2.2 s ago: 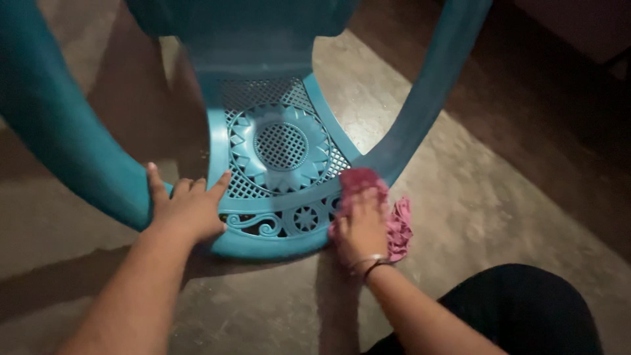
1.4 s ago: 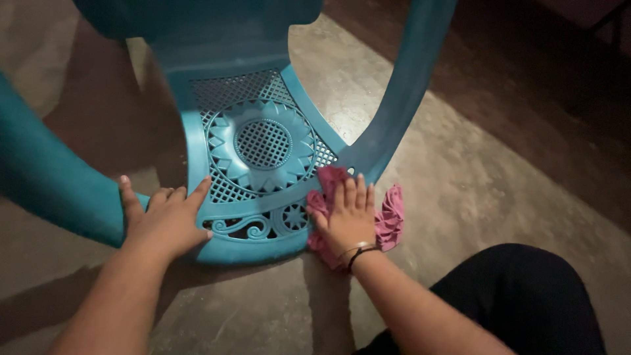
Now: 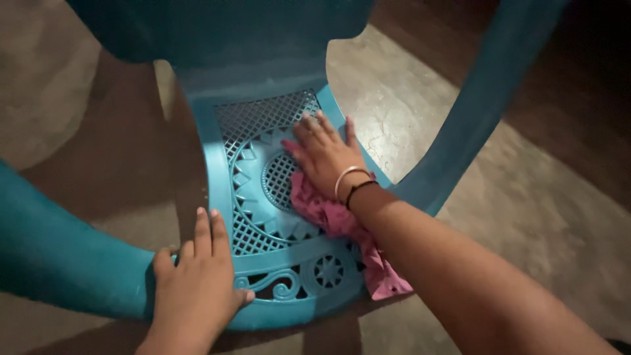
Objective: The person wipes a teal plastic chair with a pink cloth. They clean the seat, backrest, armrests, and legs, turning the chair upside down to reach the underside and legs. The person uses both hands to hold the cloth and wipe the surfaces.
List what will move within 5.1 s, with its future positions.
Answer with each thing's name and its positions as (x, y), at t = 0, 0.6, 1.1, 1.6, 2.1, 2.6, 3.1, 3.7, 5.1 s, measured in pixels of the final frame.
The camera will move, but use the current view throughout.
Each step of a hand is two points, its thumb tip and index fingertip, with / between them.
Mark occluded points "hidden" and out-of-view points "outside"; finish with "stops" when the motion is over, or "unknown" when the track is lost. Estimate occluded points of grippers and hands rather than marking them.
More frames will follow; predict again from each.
teal plastic chair: (266, 113) (268, 121) (251, 89) (258, 112) (256, 101) (241, 116) (271, 124) (266, 120) (273, 101)
pink cloth: (330, 212) (327, 235) (268, 141) (301, 272) (255, 213) (299, 164) (342, 182) (322, 253) (414, 204)
left hand: (249, 296)/(214, 208) (245, 292)/(212, 204) (243, 287)/(212, 209) (221, 267)/(192, 195) (232, 261)/(203, 206) (247, 266)/(208, 199) (243, 261)/(205, 198) (235, 248)/(205, 199) (197, 232)/(179, 199)
right hand: (298, 156)/(297, 124) (310, 216)/(312, 169) (259, 95)/(288, 80) (263, 300)/(247, 247) (219, 183)/(209, 142) (269, 102)/(263, 74) (340, 136)/(361, 117) (314, 247)/(347, 216) (362, 201)/(371, 171)

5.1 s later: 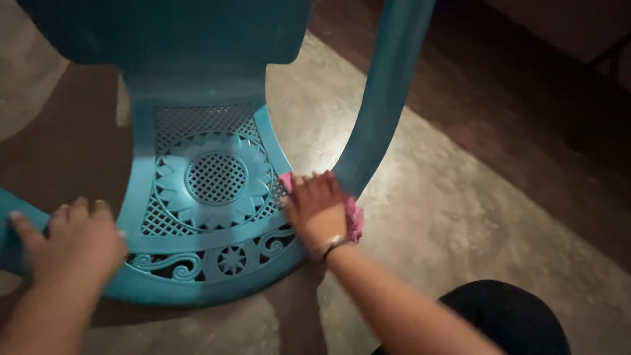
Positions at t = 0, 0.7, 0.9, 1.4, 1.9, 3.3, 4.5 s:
teal plastic chair: (207, 113) (213, 99) (208, 88) (205, 80) (197, 74) (174, 55) outside
pink cloth: (330, 205) (377, 172) (393, 80) (379, 21) (337, 216) outside outside
left hand: (126, 231)/(111, 200) (253, 257)/(262, 202) (255, 253)/(265, 208) (257, 258)/(254, 216) (250, 235)/(256, 207) outside outside
right hand: (283, 202)/(292, 176) (370, 150)/(358, 138) (395, 78)/(383, 61) (368, 65)/(374, 46) (282, 196)/(295, 168) outside outside

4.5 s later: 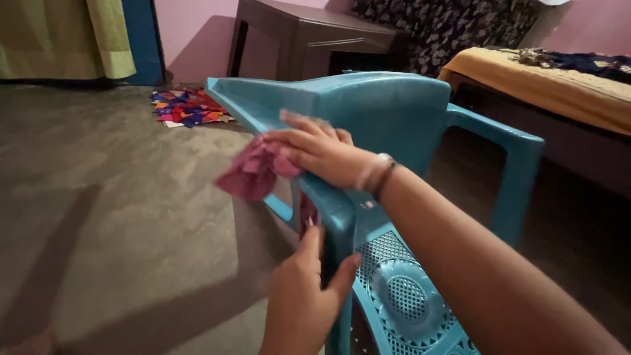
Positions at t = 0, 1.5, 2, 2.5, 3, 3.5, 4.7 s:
teal plastic chair: (385, 197) (374, 229) (382, 225) (407, 217) (386, 221) (366, 213) (380, 225)
pink cloth: (264, 166) (381, 328) (452, 328) (427, 262) (309, 225) (274, 201) (299, 237)
left hand: (357, 255)/(329, 233) (345, 286)/(311, 237) (418, 344)/(413, 316) (386, 157)/(396, 151) (327, 209)/(327, 193) (284, 147)/(286, 133) (294, 174)/(298, 150)
right hand: (286, 155)/(267, 139) (426, 292)/(413, 287) (504, 300)/(486, 281) (419, 296)/(393, 267) (283, 279)/(306, 211) (321, 264)/(359, 210) (316, 232)/(311, 222)

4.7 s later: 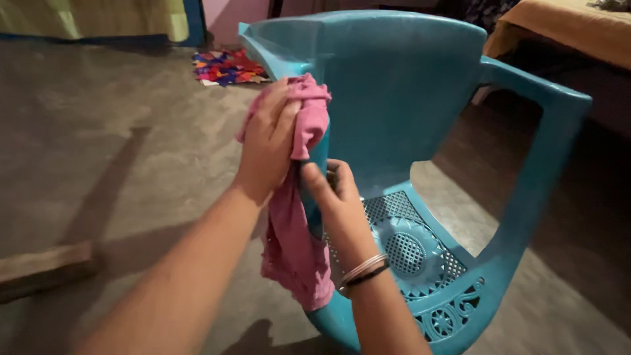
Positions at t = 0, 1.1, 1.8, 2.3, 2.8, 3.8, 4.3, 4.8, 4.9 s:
teal plastic chair: (385, 177) (391, 104) (420, 117) (407, 138) (398, 116) (417, 137) (462, 125) (500, 129) (501, 130)
pink cloth: (296, 177) (474, 200) (463, 205) (284, 204) (408, 179) (376, 282) (446, 265) (374, 162) (426, 126)
left hand: (293, 114)/(299, 90) (478, 157)/(444, 137) (436, 189)/(463, 165) (285, 193)/(255, 157) (438, 185)/(445, 150) (342, 270)/(339, 259) (403, 231)/(397, 218) (350, 90)/(364, 77) (425, 99)/(421, 85)
right hand: (309, 172)/(312, 167) (525, 250)/(500, 210) (534, 159)/(544, 149) (518, 145)/(524, 170) (479, 130)/(490, 153) (536, 133)/(554, 123) (429, 174)/(434, 163) (513, 195)/(511, 199) (558, 211)/(557, 218)

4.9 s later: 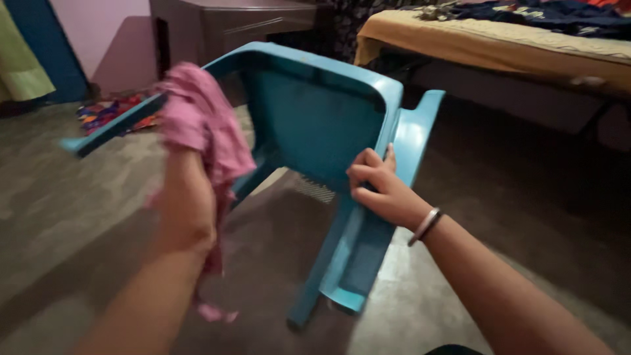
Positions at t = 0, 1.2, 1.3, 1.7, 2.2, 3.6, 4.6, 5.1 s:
teal plastic chair: (311, 133) (275, 143) (268, 138) (254, 130) (242, 129) (201, 142) (189, 112) (198, 139)
pink cloth: (209, 148) (133, 191) (131, 200) (145, 230) (192, 281) (336, 240) (272, 218) (36, 166)
left hand: (184, 129)/(201, 113) (111, 142)/(72, 113) (118, 153)/(90, 129) (122, 196)/(120, 197) (199, 265)/(190, 266) (311, 185)/(334, 184) (345, 97)/(292, 33) outside/(41, 90)
right hand: (353, 192)/(358, 197) (384, 162)/(417, 161) (381, 157)/(411, 158) (378, 90)/(388, 92) (360, 50)/(342, 25) (349, 134)/(348, 126) (286, 127)/(254, 108) (44, 171)/(35, 120)

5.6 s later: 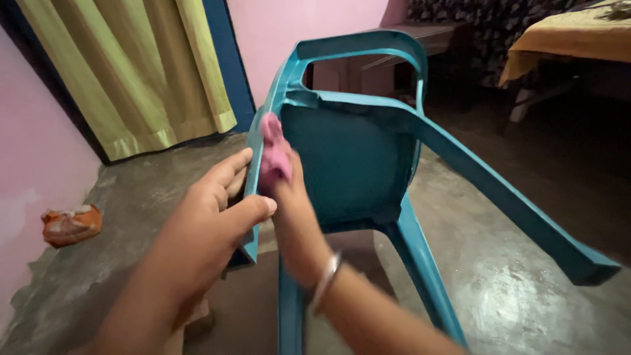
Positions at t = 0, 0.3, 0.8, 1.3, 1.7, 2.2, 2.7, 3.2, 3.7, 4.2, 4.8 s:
teal plastic chair: (345, 168) (345, 167) (334, 167) (329, 166) (336, 165) (337, 164) (351, 172) (364, 167) (370, 163) (361, 161) (351, 162)
pink cloth: (274, 158) (283, 207) (255, 179) (220, 203) (227, 225) (238, 179) (268, 164) (195, 212) (296, 129) (319, 121) (316, 108)
left hand: (268, 202)/(257, 155) (265, 212)/(272, 160) (192, 250)/(214, 178) (174, 141)/(220, 160) (177, 144)/(224, 157) (175, 161)/(216, 155) (206, 148)/(223, 153) (201, 138)/(220, 159) (212, 135)/(233, 142) (235, 163)/(241, 145) (229, 144)/(244, 144)
right hand: (277, 158)/(268, 140) (272, 203)/(265, 173) (233, 206)/(254, 163) (179, 235)/(221, 187) (179, 262)/(192, 217) (225, 201)/(226, 165) (250, 156)/(262, 128) (164, 243)/(198, 184) (285, 121)/(290, 103) (312, 99)/(319, 85) (308, 95)/(308, 85)

